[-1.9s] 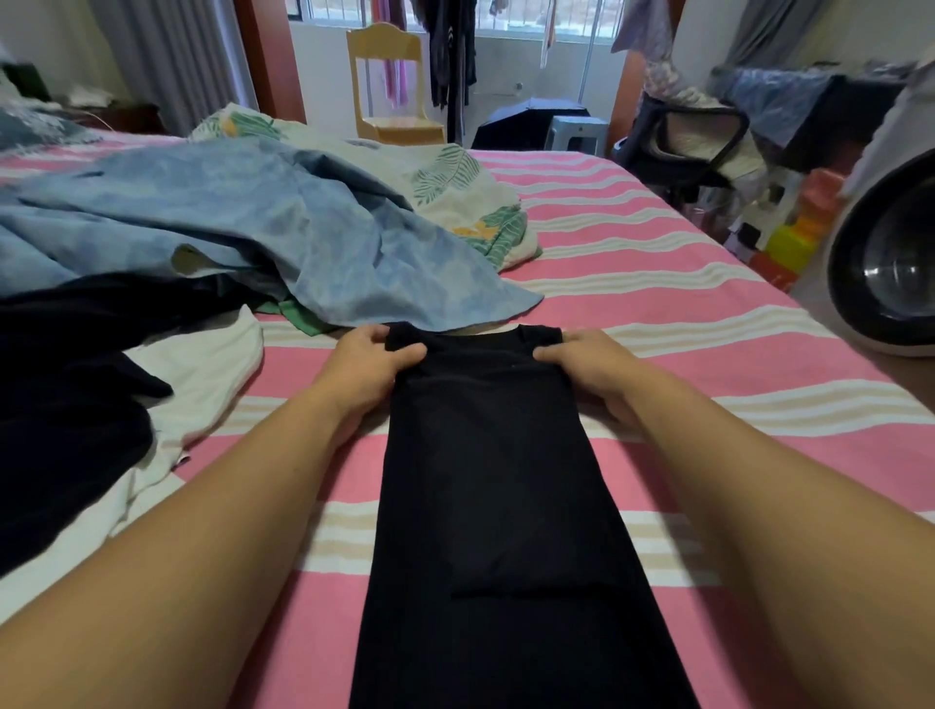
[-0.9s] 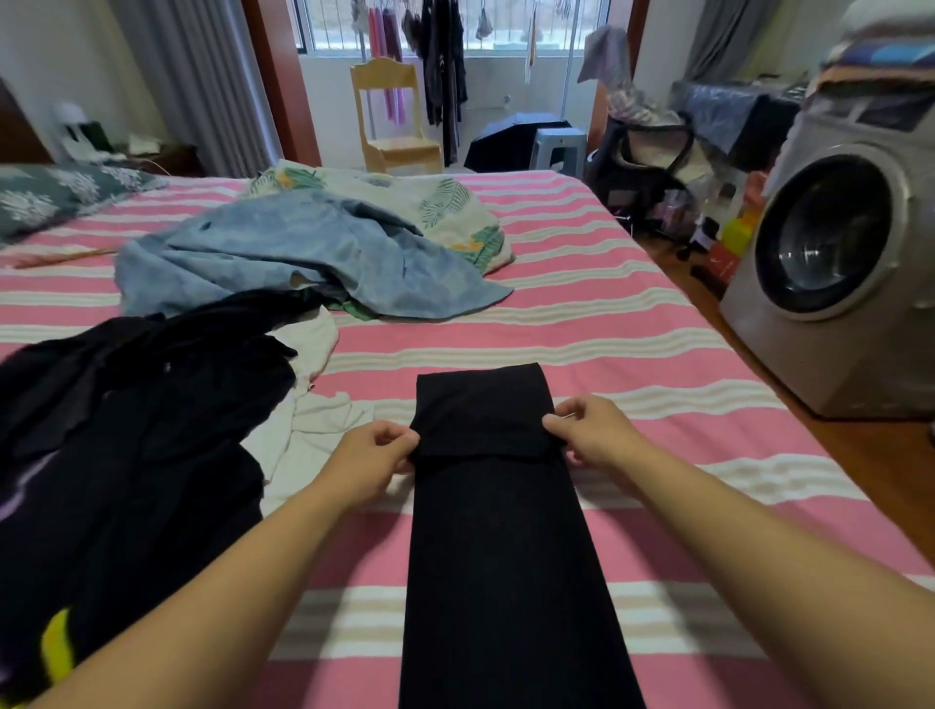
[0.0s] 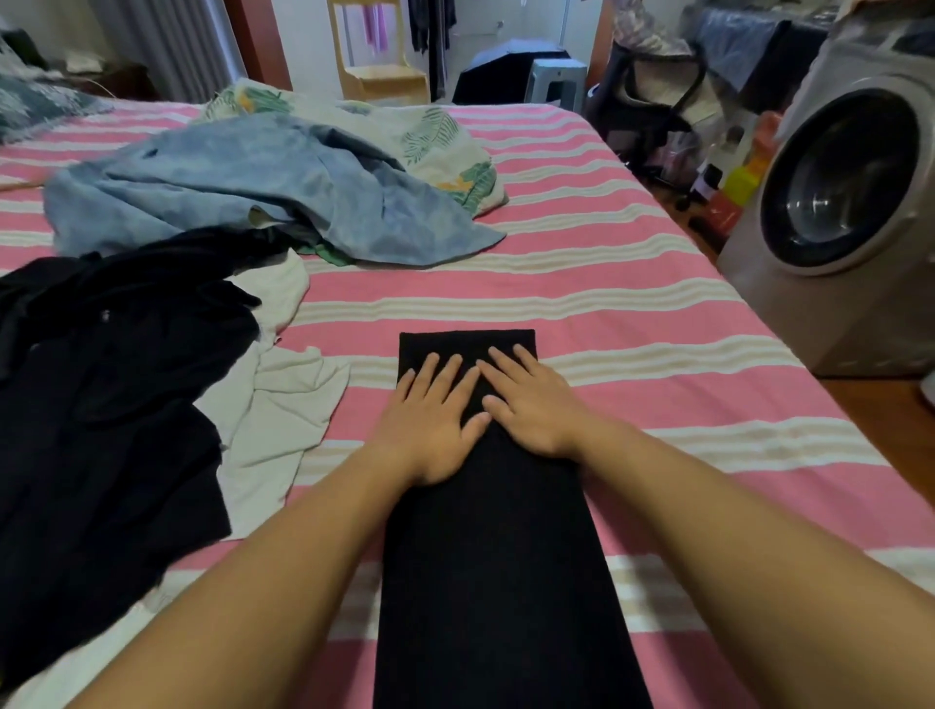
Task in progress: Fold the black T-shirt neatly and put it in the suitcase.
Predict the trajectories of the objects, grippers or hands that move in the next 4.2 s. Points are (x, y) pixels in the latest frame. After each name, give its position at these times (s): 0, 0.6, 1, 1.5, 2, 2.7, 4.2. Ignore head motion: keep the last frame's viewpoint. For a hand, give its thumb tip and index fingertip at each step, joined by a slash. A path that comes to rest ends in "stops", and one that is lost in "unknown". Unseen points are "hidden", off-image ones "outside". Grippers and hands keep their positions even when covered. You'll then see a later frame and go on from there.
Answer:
plain black T-shirt: (494, 512) (507, 694) (508, 701) outside (493, 641) outside outside
left hand: (483, 413)/(472, 365) outside outside outside outside/(353, 671) outside outside
right hand: (487, 399)/(482, 360) outside outside outside (601, 702)/(625, 637) outside/(633, 700) (571, 693)/(580, 705)

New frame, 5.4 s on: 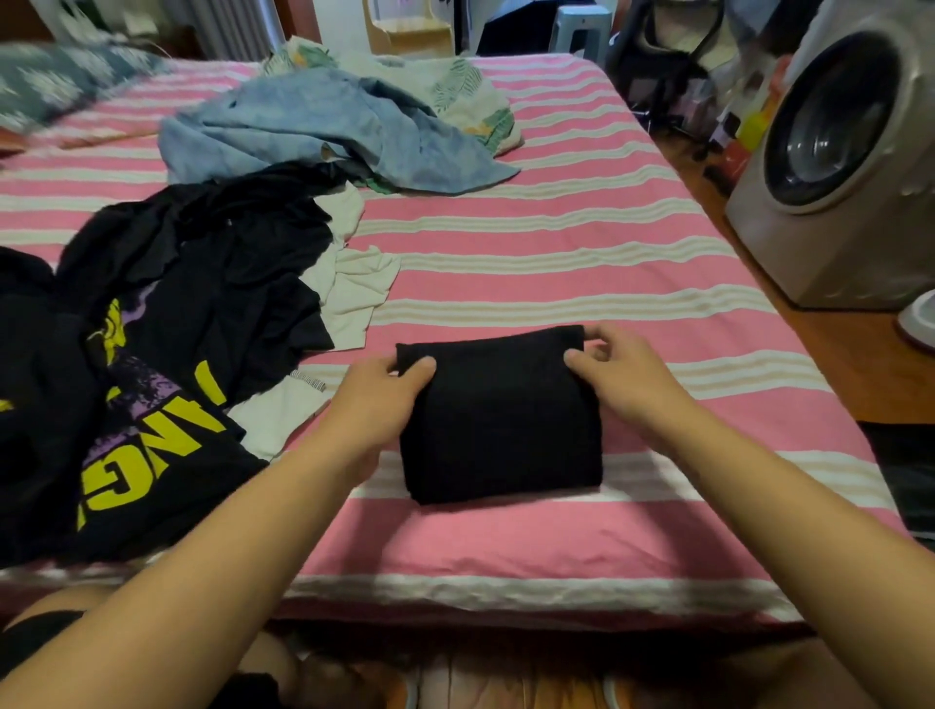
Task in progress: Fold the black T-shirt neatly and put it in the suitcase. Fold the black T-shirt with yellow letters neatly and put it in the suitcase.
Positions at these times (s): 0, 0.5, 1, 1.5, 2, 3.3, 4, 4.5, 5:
plain black T-shirt: (500, 415) (495, 412) (492, 410) (646, 410) outside hidden hidden hidden hidden
black T-shirt with yellow PROHIBIT lettering: (183, 365) (183, 365) (183, 365) (183, 365) (183, 365) (183, 365) (183, 365) (110, 362) (336, 239)
left hand: (433, 360)/(441, 362) (489, 387)/(473, 348) (460, 400)/(439, 362) (617, 391)/(617, 335) outside outside (40, 582)/(12, 515) (35, 425)/(60, 416) (257, 338)/(245, 231)
right hand: (566, 355)/(561, 341) (506, 378)/(521, 344) (514, 382)/(521, 344) (701, 395)/(709, 351) outside outside (243, 474)/(240, 453) (150, 506)/(175, 408) (480, 146)/(465, 109)

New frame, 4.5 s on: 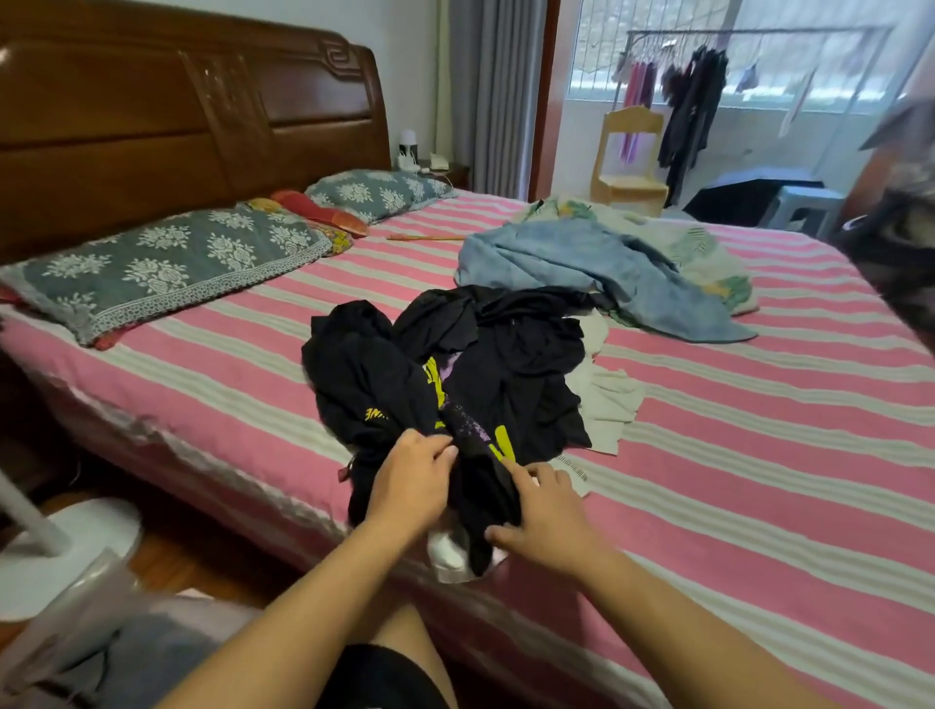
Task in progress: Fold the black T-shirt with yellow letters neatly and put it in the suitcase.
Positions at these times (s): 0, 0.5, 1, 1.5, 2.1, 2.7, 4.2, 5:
black T-shirt with yellow PROHIBIT lettering: (494, 417) (689, 385) (734, 476) (853, 388) (841, 378) (764, 591) (787, 602) (860, 433)
left hand: (453, 445)/(454, 442) (648, 444)/(640, 365) (789, 621)/(769, 523) (696, 334)/(725, 292) (759, 216)/(743, 237) (703, 442)/(733, 448) (712, 543)/(704, 553) (690, 164)/(693, 177)
right hand: (484, 528)/(503, 459) (862, 359)/(845, 327) outside outside outside (884, 563)/(844, 471) outside outside

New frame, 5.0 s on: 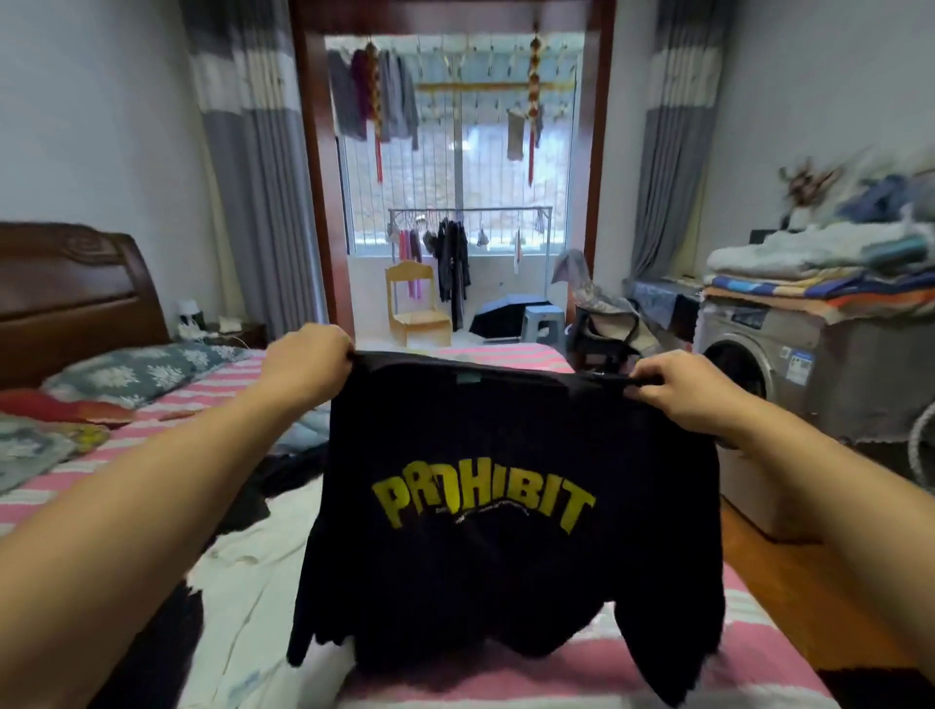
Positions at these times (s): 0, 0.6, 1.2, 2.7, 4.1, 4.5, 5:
black T-shirt with yellow PROHIBIT lettering: (504, 519) (395, 331) (505, 491) (533, 641) (522, 656) (491, 575) (476, 322)
left hand: (340, 362)/(349, 368) (154, 57)/(186, 37) (518, 304)/(503, 269) outside outside (293, 573)/(306, 568) (264, 248)/(271, 241)
right hand: (626, 394)/(628, 399) (552, 100)/(533, 125) (640, 400)/(629, 408) outside outside (658, 503)/(646, 490) (715, 237)/(700, 212)

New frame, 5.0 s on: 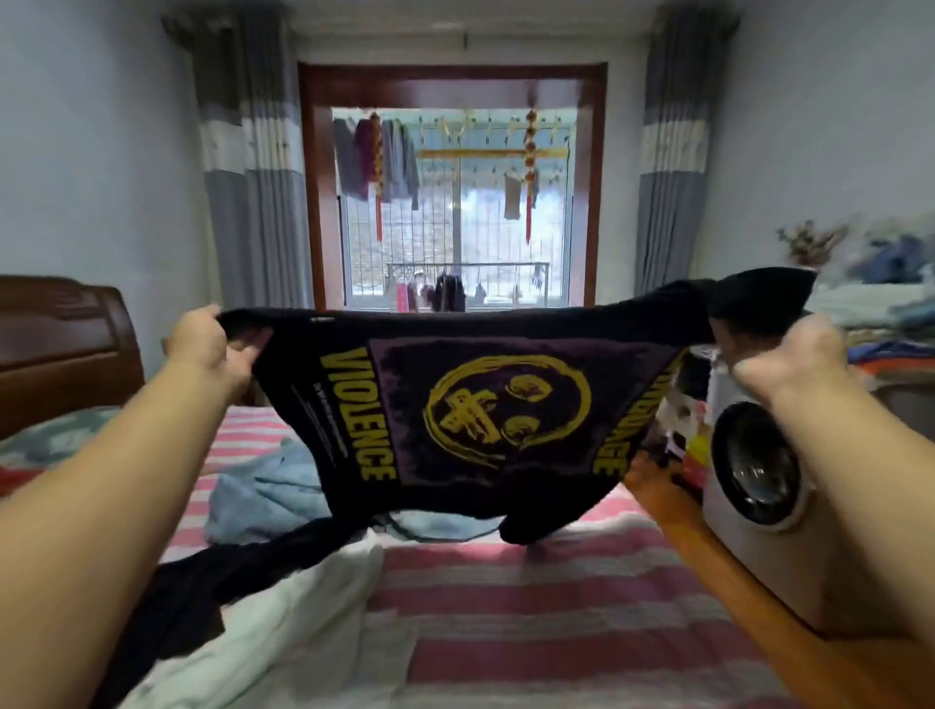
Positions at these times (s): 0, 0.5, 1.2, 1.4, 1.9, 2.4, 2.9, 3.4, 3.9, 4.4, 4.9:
black T-shirt with yellow PROHIBIT lettering: (489, 409) outside outside outside outside outside outside outside outside outside outside
left hand: (230, 315)/(239, 308) outside outside outside outside outside outside outside outside outside outside
right hand: (785, 309)/(761, 279) outside outside outside outside outside outside outside outside outside outside

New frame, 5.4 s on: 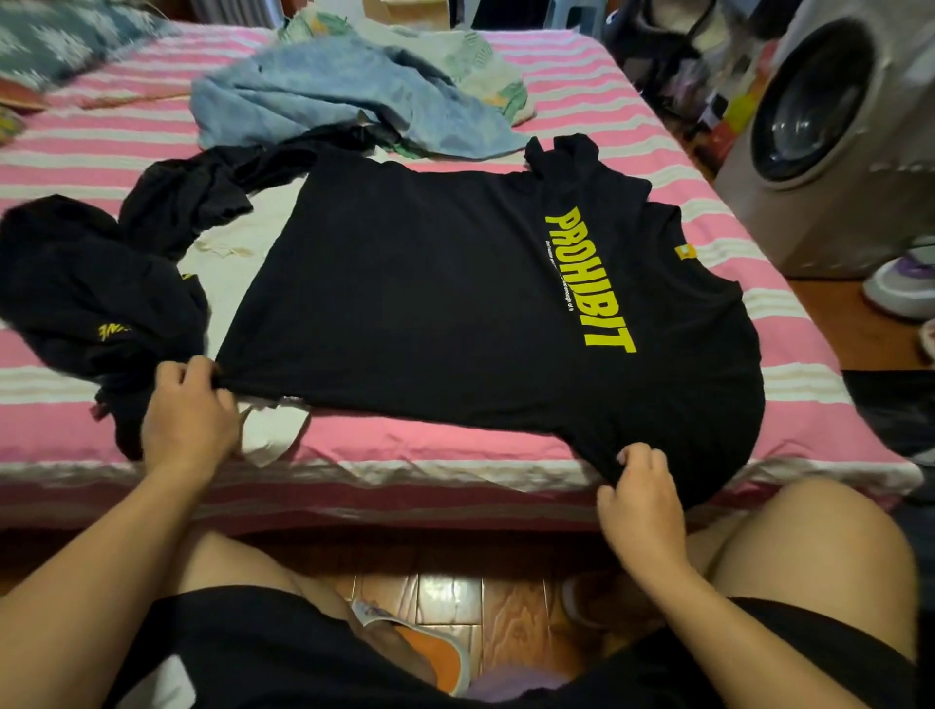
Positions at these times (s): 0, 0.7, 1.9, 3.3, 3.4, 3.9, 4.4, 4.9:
black T-shirt with yellow PROHIBIT lettering: (475, 300) (469, 298) (489, 216) (530, 320) (532, 321) (510, 308) (470, 304) (462, 301)
left hand: (218, 397)/(210, 384) (205, 386)/(212, 380) (333, 255)/(338, 251) (283, 415)/(282, 416) (274, 418)/(272, 415) (253, 420)/(239, 437) (255, 421)/(247, 449) (250, 407)/(234, 405)
right hand: (610, 490)/(619, 461) (654, 485)/(657, 489) (666, 237)/(657, 234) (821, 383)/(837, 399) (804, 386)/(850, 379) (436, 336)/(438, 308) (293, 325)/(298, 327) (284, 283)/(278, 293)

